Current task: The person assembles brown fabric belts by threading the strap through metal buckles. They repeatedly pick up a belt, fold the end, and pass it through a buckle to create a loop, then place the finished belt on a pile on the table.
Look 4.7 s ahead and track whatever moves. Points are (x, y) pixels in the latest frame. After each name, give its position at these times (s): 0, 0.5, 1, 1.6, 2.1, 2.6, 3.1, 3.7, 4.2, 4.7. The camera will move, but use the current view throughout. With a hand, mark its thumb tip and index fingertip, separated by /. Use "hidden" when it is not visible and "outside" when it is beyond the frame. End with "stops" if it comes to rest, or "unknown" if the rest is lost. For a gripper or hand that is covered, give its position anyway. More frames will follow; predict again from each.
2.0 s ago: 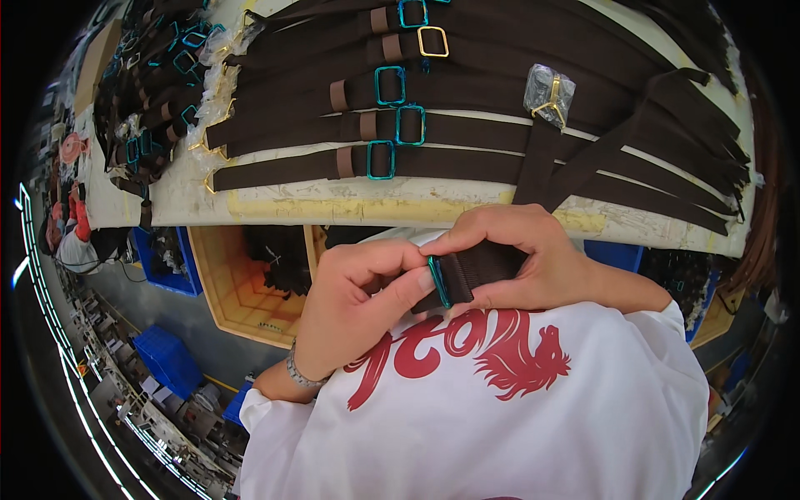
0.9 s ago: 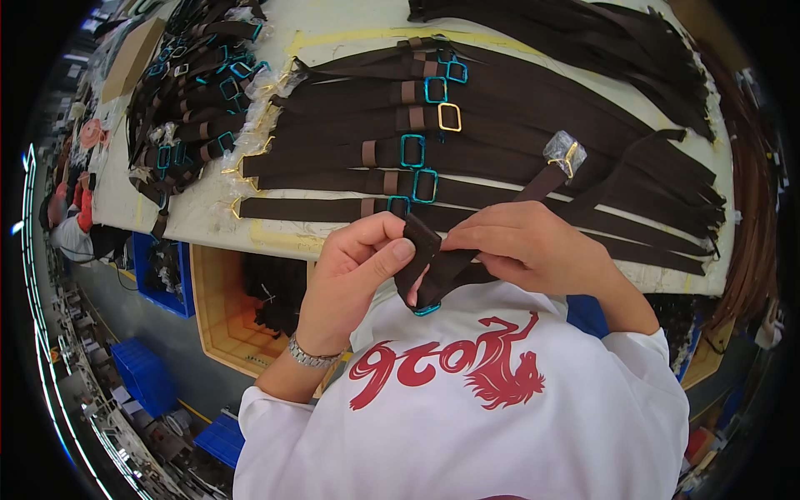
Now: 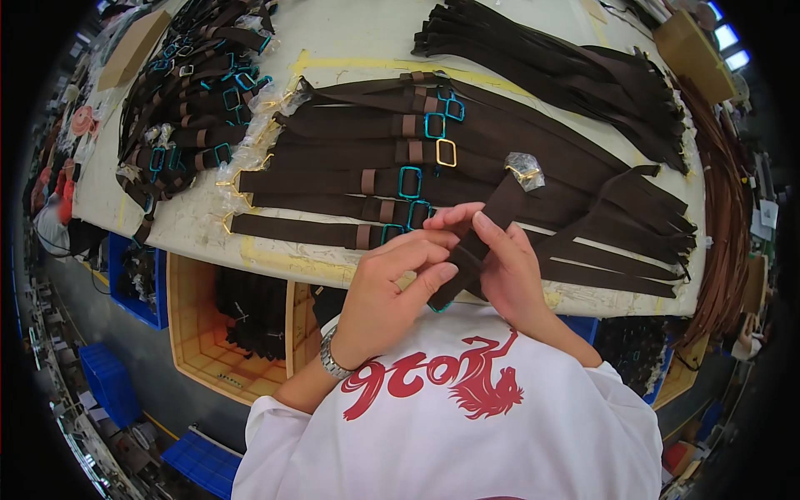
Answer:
brown fabric belt with teal buckle: (450, 285) (434, 305) (441, 301) (441, 317) (449, 294) (438, 296) (442, 291) (454, 321) (453, 285) (432, 334)
left hand: (445, 266)/(445, 261) (443, 257)/(441, 267) (447, 284)/(436, 278) (445, 306)/(433, 306) (453, 265)/(451, 263) (447, 268)/(438, 256) (445, 251)/(434, 253) (395, 291)/(414, 266) (377, 270)/(376, 293) (421, 357)/(390, 325)
right hand: (484, 215)/(450, 215) (463, 237)/(430, 236) (441, 256)/(442, 258) (466, 218)/(443, 234) (489, 219)/(446, 247) (470, 224)/(435, 247) (465, 224)/(431, 236) (437, 268)/(417, 310) (439, 301)/(456, 271) (440, 341)/(446, 329)

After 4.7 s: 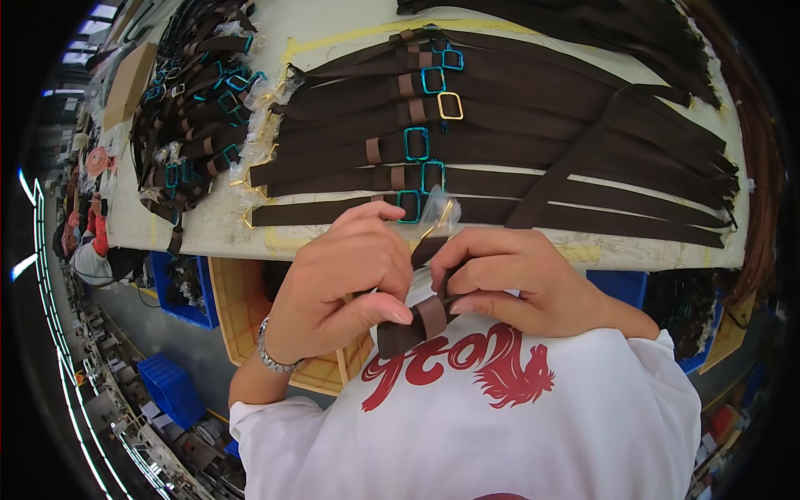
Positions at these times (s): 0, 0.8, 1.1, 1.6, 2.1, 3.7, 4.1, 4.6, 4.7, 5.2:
brown fabric belt with teal buckle: (444, 306) (460, 320) (465, 310) (477, 313) (467, 320) (428, 181) (457, 177) (448, 175) stops
left hand: (419, 336)/(398, 300) (399, 343)/(402, 320) (438, 328)/(434, 303) (407, 321)/(415, 312) (437, 359)/(440, 302) (265, 224)/(256, 242) (294, 178)/(270, 193) (280, 167)/(271, 174) (279, 173)/(275, 173) (363, 194)/(363, 188)
right hand: (459, 312)/(463, 298) (479, 339)/(492, 328) (464, 302)/(480, 302) (478, 345)/(449, 325) (442, 323)/(476, 349) (634, 146)/(655, 172) (747, 179)/(749, 188) (704, 120)/(706, 115) (646, 71)/(652, 70) (498, 25)/(497, 20)

